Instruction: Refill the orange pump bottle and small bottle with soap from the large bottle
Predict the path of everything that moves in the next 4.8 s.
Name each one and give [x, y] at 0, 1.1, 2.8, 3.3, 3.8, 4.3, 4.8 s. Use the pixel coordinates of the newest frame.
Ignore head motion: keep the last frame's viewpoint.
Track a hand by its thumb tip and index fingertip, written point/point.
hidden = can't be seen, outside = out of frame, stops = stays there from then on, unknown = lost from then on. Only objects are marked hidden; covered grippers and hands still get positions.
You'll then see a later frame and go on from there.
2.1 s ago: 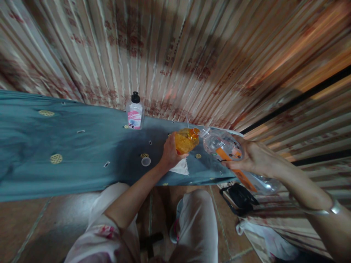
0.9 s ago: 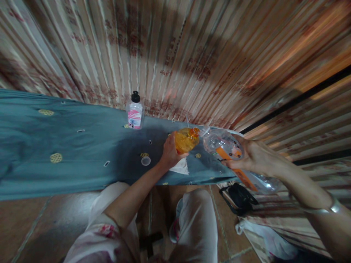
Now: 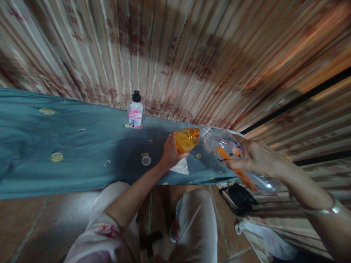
large clear bottle with orange label: [239, 159] [239, 159] hidden [122, 138] stops

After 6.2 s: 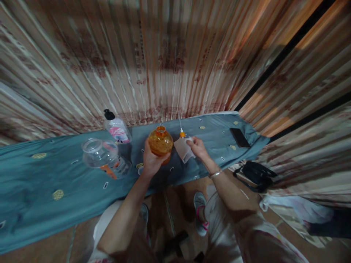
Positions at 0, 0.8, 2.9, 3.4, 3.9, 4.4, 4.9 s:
white tissue: [184, 149] [142, 138] [165, 142] [182, 149] [177, 158] stops
orange pump head with tube: [183, 134] [183, 134] [183, 134] [183, 134] [183, 134] [180, 136] [193, 133]
right hand: [184, 141]/[187, 143] [149, 126]/[151, 130] [167, 161]/[155, 154] [186, 150]/[183, 139] [185, 144]/[181, 138] [181, 137]/[179, 137] [196, 134]/[195, 125]

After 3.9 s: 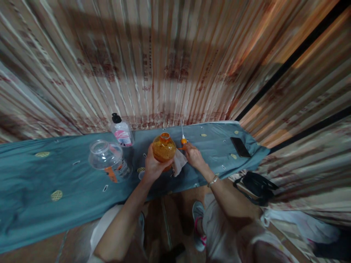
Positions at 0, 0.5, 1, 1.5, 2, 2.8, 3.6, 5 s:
orange pump head with tube: [184, 142] [183, 142] [197, 141] [264, 140] [237, 99] hidden hidden hidden
right hand: [188, 150]/[183, 144] [183, 143]/[181, 144] [199, 141]/[198, 132] [272, 136]/[251, 133] [246, 96]/[230, 100] [164, 135]/[170, 138] [166, 143]/[165, 135] [164, 144]/[166, 138]

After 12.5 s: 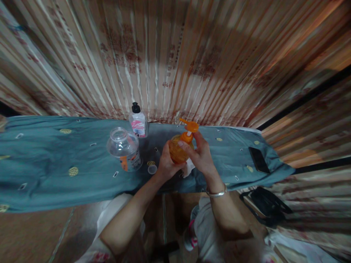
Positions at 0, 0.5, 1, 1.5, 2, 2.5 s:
orange translucent bottle: [178, 150] [177, 151] [178, 150] [178, 150] [175, 143] [177, 142]
white tissue: [188, 169] [188, 169] [188, 169] [188, 169] [187, 161] [185, 162]
orange pump head with tube: [188, 135] [187, 134] [187, 134] [187, 134] [179, 122] [176, 120]
right hand: [180, 141]/[183, 132] [179, 139]/[181, 133] [179, 140]/[181, 133] [177, 143]/[185, 127] [189, 147]/[188, 142] [185, 151]/[183, 152]

